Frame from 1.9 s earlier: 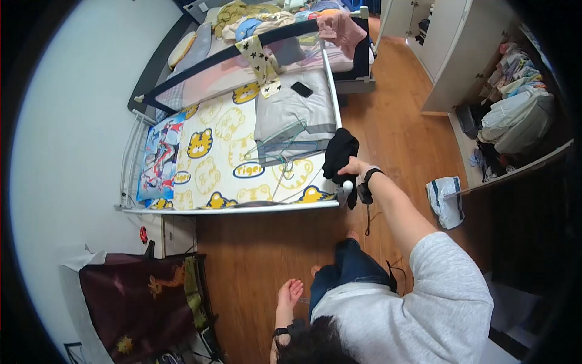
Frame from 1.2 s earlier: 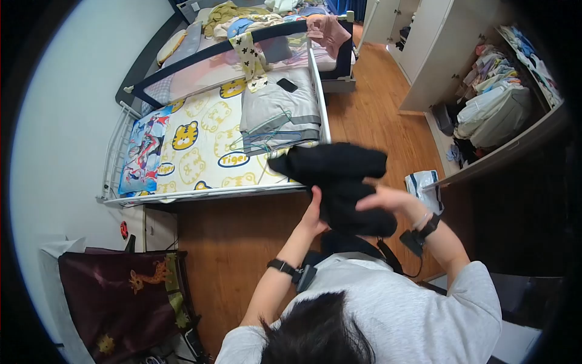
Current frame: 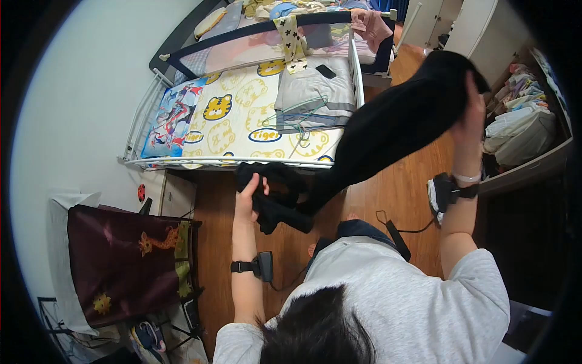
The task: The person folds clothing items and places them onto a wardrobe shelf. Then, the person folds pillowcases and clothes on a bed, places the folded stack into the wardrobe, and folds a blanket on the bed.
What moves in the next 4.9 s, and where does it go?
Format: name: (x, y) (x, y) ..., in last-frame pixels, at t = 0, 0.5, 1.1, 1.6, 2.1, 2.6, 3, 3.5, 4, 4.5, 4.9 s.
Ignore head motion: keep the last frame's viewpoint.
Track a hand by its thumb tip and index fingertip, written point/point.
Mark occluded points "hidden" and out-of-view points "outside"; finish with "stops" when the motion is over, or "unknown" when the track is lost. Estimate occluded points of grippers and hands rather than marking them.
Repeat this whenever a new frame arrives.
black leggings: (382, 136) (344, 163) (418, 147) (454, 165) (452, 115) (475, 100) (479, 91) (421, 44) hidden hidden hidden
pale jacket on a hanger: (527, 138) (527, 138) (527, 138) (527, 138) (527, 138) (527, 138) (527, 138) (527, 138) (527, 138) (527, 138) (548, 120)
left hand: (257, 174)/(263, 176) (329, 146)/(332, 135) (408, 188)/(407, 159) (452, 153)/(452, 151) (448, 93)/(450, 99) (470, 92)/(464, 97) (482, 88)/(477, 91) (413, 36)/(408, 33) (415, 47)/(413, 47) (474, 78)/(473, 78) (493, 91)/(493, 91)
right hand: (463, 75)/(449, 66) (359, 168)/(353, 154) (431, 120)/(427, 113) (450, 145)/(444, 140) (458, 110)/(452, 115) (479, 98)/(475, 97) (482, 86)/(477, 88) (472, 77)/(469, 79) (482, 76)/(479, 79) (545, 117)/(547, 123) (548, 121)/(553, 127)

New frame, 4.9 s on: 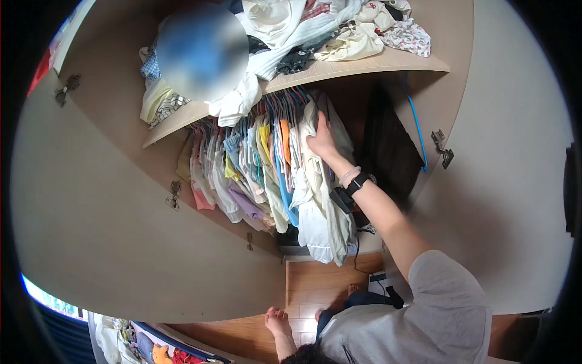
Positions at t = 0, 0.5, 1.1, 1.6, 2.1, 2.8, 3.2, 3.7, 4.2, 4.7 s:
dark brown garment with beige trim: (391, 150) (391, 150) (391, 150) (388, 187) (369, 241) (354, 256) (318, 252) (286, 273) (247, 299) (236, 314)
blue plastic hanger: (416, 132) (416, 132) (416, 132) (397, 124) (385, 199) (385, 275) (387, 256) (387, 233) (393, 141) (398, 131)
pale jacket on a hanger: (338, 168) (377, 171) (338, 167) stops
left hand: (272, 309)/(271, 308) (261, 291)/(261, 289) (281, 268)/(282, 268) (330, 240)/(331, 236) (365, 252)/(371, 236) (358, 207)/(362, 211) (269, 221)/(279, 214) (137, 264)/(145, 262) (130, 317)/(132, 312) (159, 318)/(164, 305)
right hand: (310, 135)/(321, 112) (383, 121)/(393, 108) (383, 119)/(393, 115) (392, 114)/(389, 118) (389, 210)/(385, 211) (382, 258)/(384, 259) (391, 261)/(389, 258) (390, 251)/(388, 252) (408, 140)/(407, 131) (408, 128)/(408, 121)

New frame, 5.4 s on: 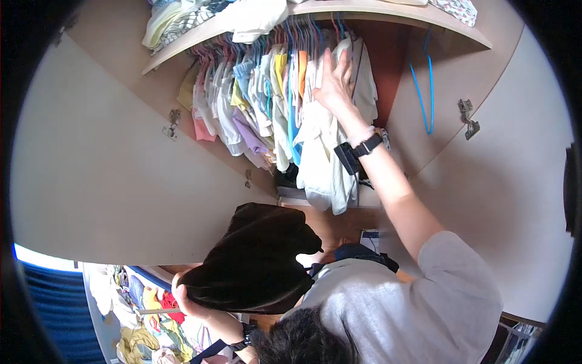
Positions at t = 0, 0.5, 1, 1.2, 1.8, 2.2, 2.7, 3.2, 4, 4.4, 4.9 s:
dark brown garment with beige trim: (253, 261) (238, 277) (238, 272) (239, 269) (239, 263) (222, 299) (192, 326) (150, 305) (119, 241) (122, 232) (87, 210)
pale jacket on a hanger: (358, 100) (407, 115) (422, 135) (422, 135) hidden hidden hidden hidden hidden hidden hidden
cream fleece garment on a hanger: (338, 123) (377, 118) (400, 115) (400, 115) (400, 115) (400, 115) (400, 115) (400, 115) hidden hidden hidden
left hand: (178, 287)/(185, 272) (173, 291)/(182, 280) (174, 287)/(182, 275) (175, 285)/(183, 273) (180, 264)/(185, 253) (159, 359)/(159, 345) (228, 336)/(207, 337) (145, 311)/(145, 305) (97, 240)/(96, 239) (110, 236)/(111, 235) (79, 233)/(85, 224)
right hand: (321, 87)/(335, 50) (402, 84)/(408, 57) (310, 131)/(315, 105) (319, 137)/(320, 120) (314, 216)/(301, 197) (275, 252)/(269, 244) (164, 301)/(166, 302) (125, 289)/(127, 285) (116, 202)/(115, 197) (126, 207)/(123, 207) (91, 176)/(91, 177)

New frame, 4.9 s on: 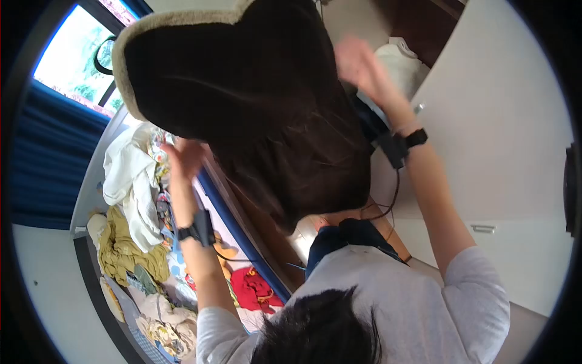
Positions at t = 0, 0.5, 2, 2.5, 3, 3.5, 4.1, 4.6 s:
dark brown garment with beige trim: (259, 109) (304, 154) (295, 187) (295, 155) (294, 127) (313, 140) (291, 132) (310, 174)
left hand: (169, 147)/(199, 121) (254, 166)/(255, 171) (249, 214)/(248, 219) (257, 154)/(260, 150) (281, 126)/(297, 137) (290, 125)/(300, 125) (258, 75)/(275, 75) (283, 201)/(291, 202)
right hand: (365, 53)/(348, 47) (342, 115)/(341, 119) (346, 208)/(348, 216) (347, 140)/(345, 138) (288, 143)/(286, 143) (323, 136)/(321, 112) (274, 102)/(263, 87) (315, 103)/(315, 85)

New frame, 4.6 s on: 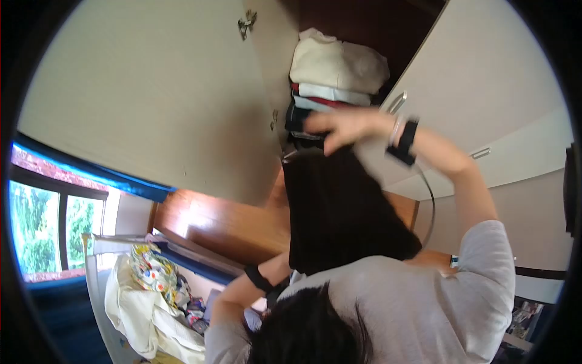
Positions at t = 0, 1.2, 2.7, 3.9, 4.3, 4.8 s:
dark brown garment with beige trim: (341, 214) (293, 182) (352, 57) hidden hidden hidden
blue elephant-pattern pillow towel: (229, 317) (229, 317) (229, 317) (229, 317) (229, 317) (227, 330)
left hand: (332, 251)/(334, 245) (253, 204)/(262, 205) (240, 217)/(247, 221) (286, 315)/(287, 310) (298, 326)/(295, 321) (303, 330)/(300, 326)
right hand: (329, 152)/(310, 132) (329, 186)/(327, 176) (320, 64)/(336, 44) (227, 289)/(226, 286) (254, 338)/(246, 333) (230, 332)/(230, 331)

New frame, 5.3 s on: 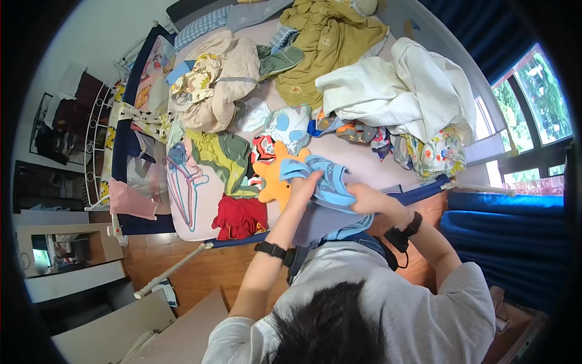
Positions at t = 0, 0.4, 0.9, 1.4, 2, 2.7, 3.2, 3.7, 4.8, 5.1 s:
blue elephant-pattern pillow towel: (327, 196) (326, 206) (276, 152) (269, 127) (252, 134) (288, 168) (265, 151) (267, 156) (177, 167) (162, 178)
pale blue pillowcase: hidden hidden (268, 190) (277, 215) (277, 215) (277, 215) (277, 215) (277, 215) (277, 215) (249, 184)
left hand: (313, 172)/(309, 170) (310, 201)/(312, 197) (171, 173)/(178, 163) (108, 161)/(108, 152) (111, 155)/(116, 146) (210, 236)/(213, 235) (188, 182)/(189, 183) (218, 198)/(219, 195) (163, 179)/(167, 172) (143, 183)/(146, 179)
right hand: (352, 205)/(342, 197) (323, 204)/(318, 209) (403, 121)/(392, 116) (455, 75)/(451, 60) (395, 54)/(387, 48) (377, 159)/(374, 157) (334, 100)/(334, 99) (315, 136)/(317, 128) (290, 179)/(289, 170) (255, 210)/(254, 203)

